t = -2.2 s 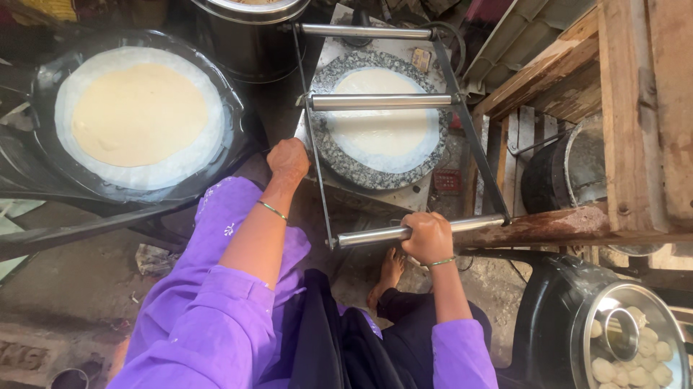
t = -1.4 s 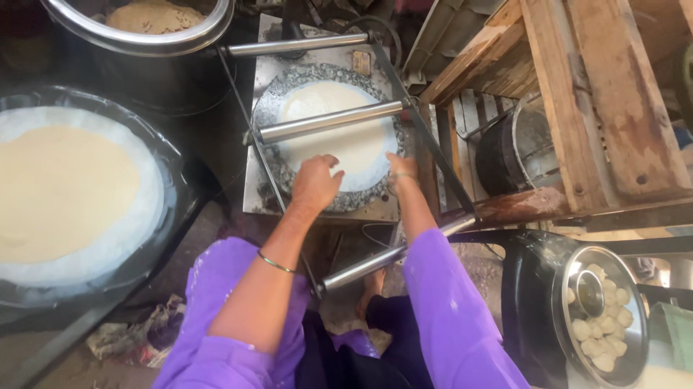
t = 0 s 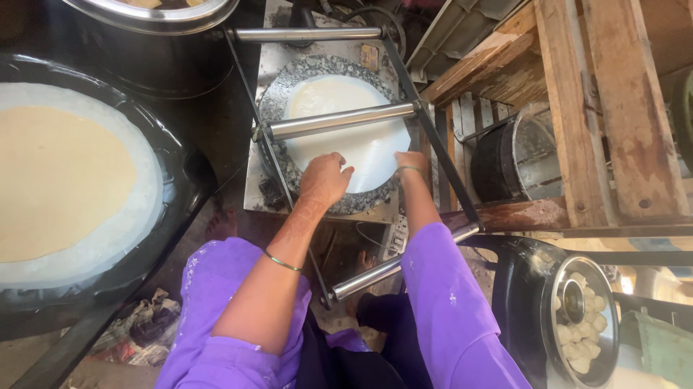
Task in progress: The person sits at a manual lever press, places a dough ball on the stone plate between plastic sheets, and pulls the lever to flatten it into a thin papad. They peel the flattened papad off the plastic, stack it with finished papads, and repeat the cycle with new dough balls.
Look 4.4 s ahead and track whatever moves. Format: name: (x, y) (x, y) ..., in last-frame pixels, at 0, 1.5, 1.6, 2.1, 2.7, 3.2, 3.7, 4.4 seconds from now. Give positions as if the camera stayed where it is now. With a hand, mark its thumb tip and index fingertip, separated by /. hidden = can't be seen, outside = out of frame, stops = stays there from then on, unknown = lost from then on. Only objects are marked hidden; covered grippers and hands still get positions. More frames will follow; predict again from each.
round translucent plastic sheet: (346, 134) (371, 169) (382, 162) (384, 162) (354, 190) (357, 207) (393, 183) (338, 150)
flattened papad on plastic sheet: (344, 132) (371, 174) (374, 174) (508, 148) outside (42, 196) stops
left hand: (351, 170)/(341, 164) (390, 189)/(386, 196) (383, 171)/(380, 181) (325, 138)/(322, 144) (321, 141)/(325, 140) (329, 138)/(331, 139) (338, 158)/(336, 157) (307, 163)/(284, 140)
right hand: (393, 149)/(396, 153) (430, 183)/(422, 188) (423, 185)/(428, 181) (559, 107)/(559, 101) outside (248, 118)/(244, 108) (447, 221)/(448, 219) (385, 158)/(395, 142)

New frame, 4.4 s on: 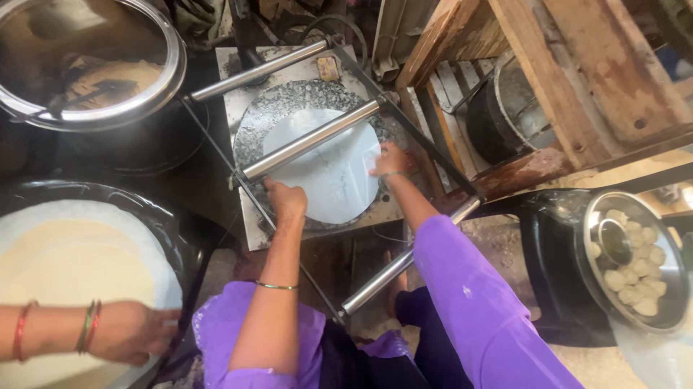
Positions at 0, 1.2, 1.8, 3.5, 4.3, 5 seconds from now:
round translucent plastic sheet: (322, 165) (307, 161) stops
thin brown wooden stick: hidden hidden (451, 298) (436, 283) hidden hidden
left hand: (292, 188)/(266, 174) (286, 182)/(276, 182) (243, 182)/(232, 183) (254, 193)/(258, 191) (253, 176)/(261, 175) (262, 169)/(268, 170)
right hand: (366, 158)/(372, 140) (378, 141)/(385, 136) (471, 334)/(472, 337) (440, 330)/(442, 332) (504, 205)/(507, 205) (509, 239)/(513, 243)

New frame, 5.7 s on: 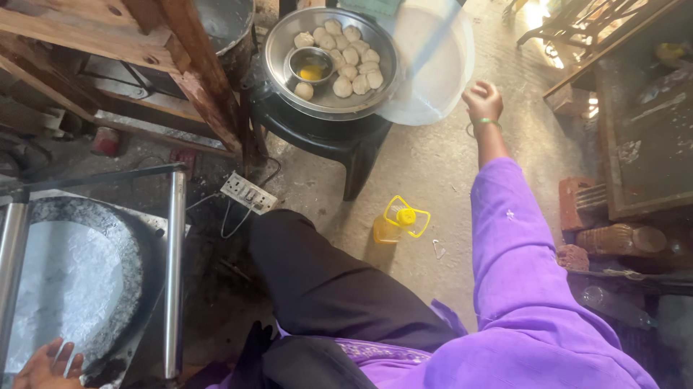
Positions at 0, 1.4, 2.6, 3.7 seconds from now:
round translucent plastic sheet: hidden (367, 71) (290, 103) (238, 90)
bunch of round plastic sheets: (424, 63) (366, 69) (296, 103) (328, 146)
left hand: (41, 331)/(57, 325) (293, 209)/(280, 192) (277, 124)/(315, 119) (254, 129)/(263, 111)
right hand: (457, 85)/(476, 69) (387, 44)/(381, 45) (342, 119)/(344, 117) (360, 138)/(348, 120)

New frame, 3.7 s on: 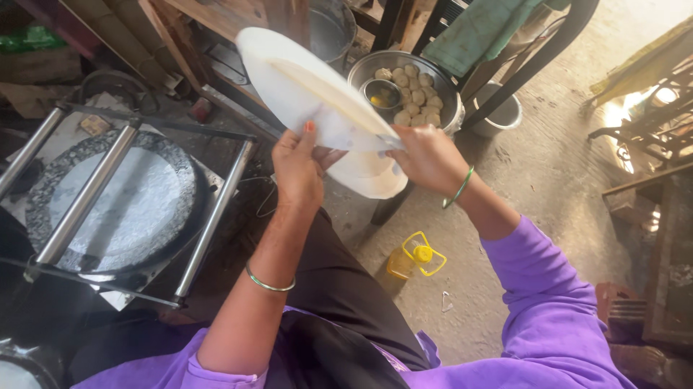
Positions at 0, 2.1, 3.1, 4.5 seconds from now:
round translucent plastic sheet: (309, 92) (35, 257) (63, 210) (29, 202)
bunch of round plastic sheets: (363, 157) (498, 84) (505, 81) (505, 81)
small dough ball: hidden hidden (410, 120) (156, 205)
left hand: (310, 123)/(321, 113) (11, 318)/(11, 307) (63, 277)/(58, 259) (53, 259)/(47, 255)
right hand: (390, 157)/(385, 140) (490, 128)/(501, 129) (405, 117)/(416, 110) (181, 159)/(180, 159)

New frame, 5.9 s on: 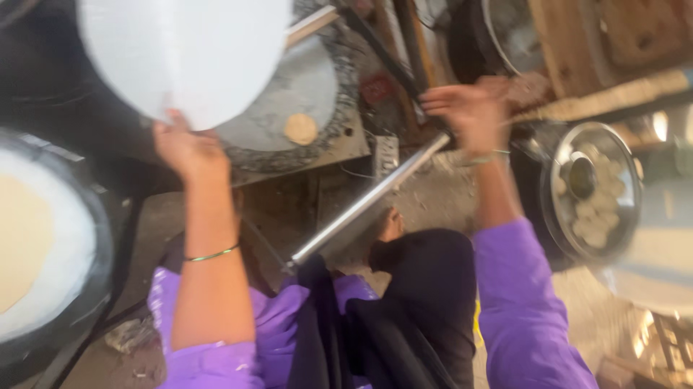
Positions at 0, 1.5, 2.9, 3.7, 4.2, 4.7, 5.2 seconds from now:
round translucent plastic sheet: (184, 45) (269, 51) (204, 26) (196, 16) (198, 17) (200, 17) (330, 114)
small dough ball: (300, 129) hidden (301, 121) hidden hidden hidden (262, 76)
left hand: (171, 108)/(167, 99) (214, 90)/(215, 83) (178, 101)/(180, 89) (181, 101)/(180, 86) (183, 101)/(181, 85) (183, 98)/(181, 82) (223, 79)/(262, 91)
right hand: (456, 107)/(437, 99) (387, 82)/(375, 74) (295, 121)/(310, 98) (268, 91)/(277, 73) (233, 90)/(242, 55) (282, 78)/(291, 37) (414, 119)/(408, 109)

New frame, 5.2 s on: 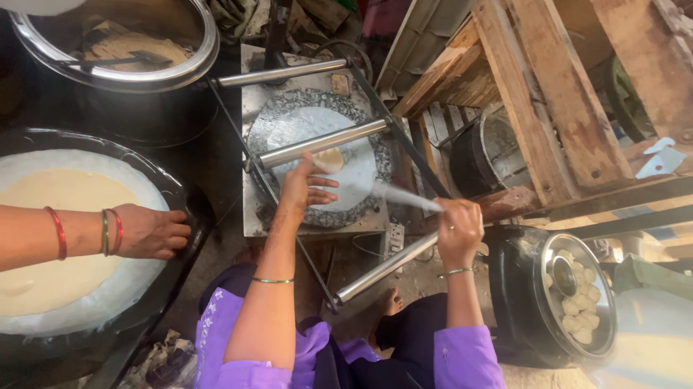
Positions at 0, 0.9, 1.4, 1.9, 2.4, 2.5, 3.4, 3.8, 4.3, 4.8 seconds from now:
steel roller press lever frame: (323, 143) (323, 143) (323, 143) (323, 143) (323, 143) (323, 143) (323, 143) (323, 143) (330, 150) (339, 147)
round translucent plastic sheet: (384, 192) (356, 175) (366, 182) (351, 165) (325, 158) stops
left hand: (304, 155)/(326, 169) (291, 146)/(295, 157) (305, 153)/(310, 167) (305, 140)/(308, 160) (300, 144)/(301, 162) (302, 144)/(302, 162) (309, 151)/(315, 168) (357, 190)/(347, 204) (393, 284)/(370, 278) (391, 283)/(367, 280)
right hand: (445, 206)/(441, 199) (394, 190)/(387, 184) (409, 211)/(408, 196) (371, 184)/(364, 173) (360, 192)/(362, 195) (362, 187)/(366, 186) (309, 173)/(319, 141) (418, 212)/(418, 206) (494, 237)/(501, 241) (525, 229)/(523, 232)

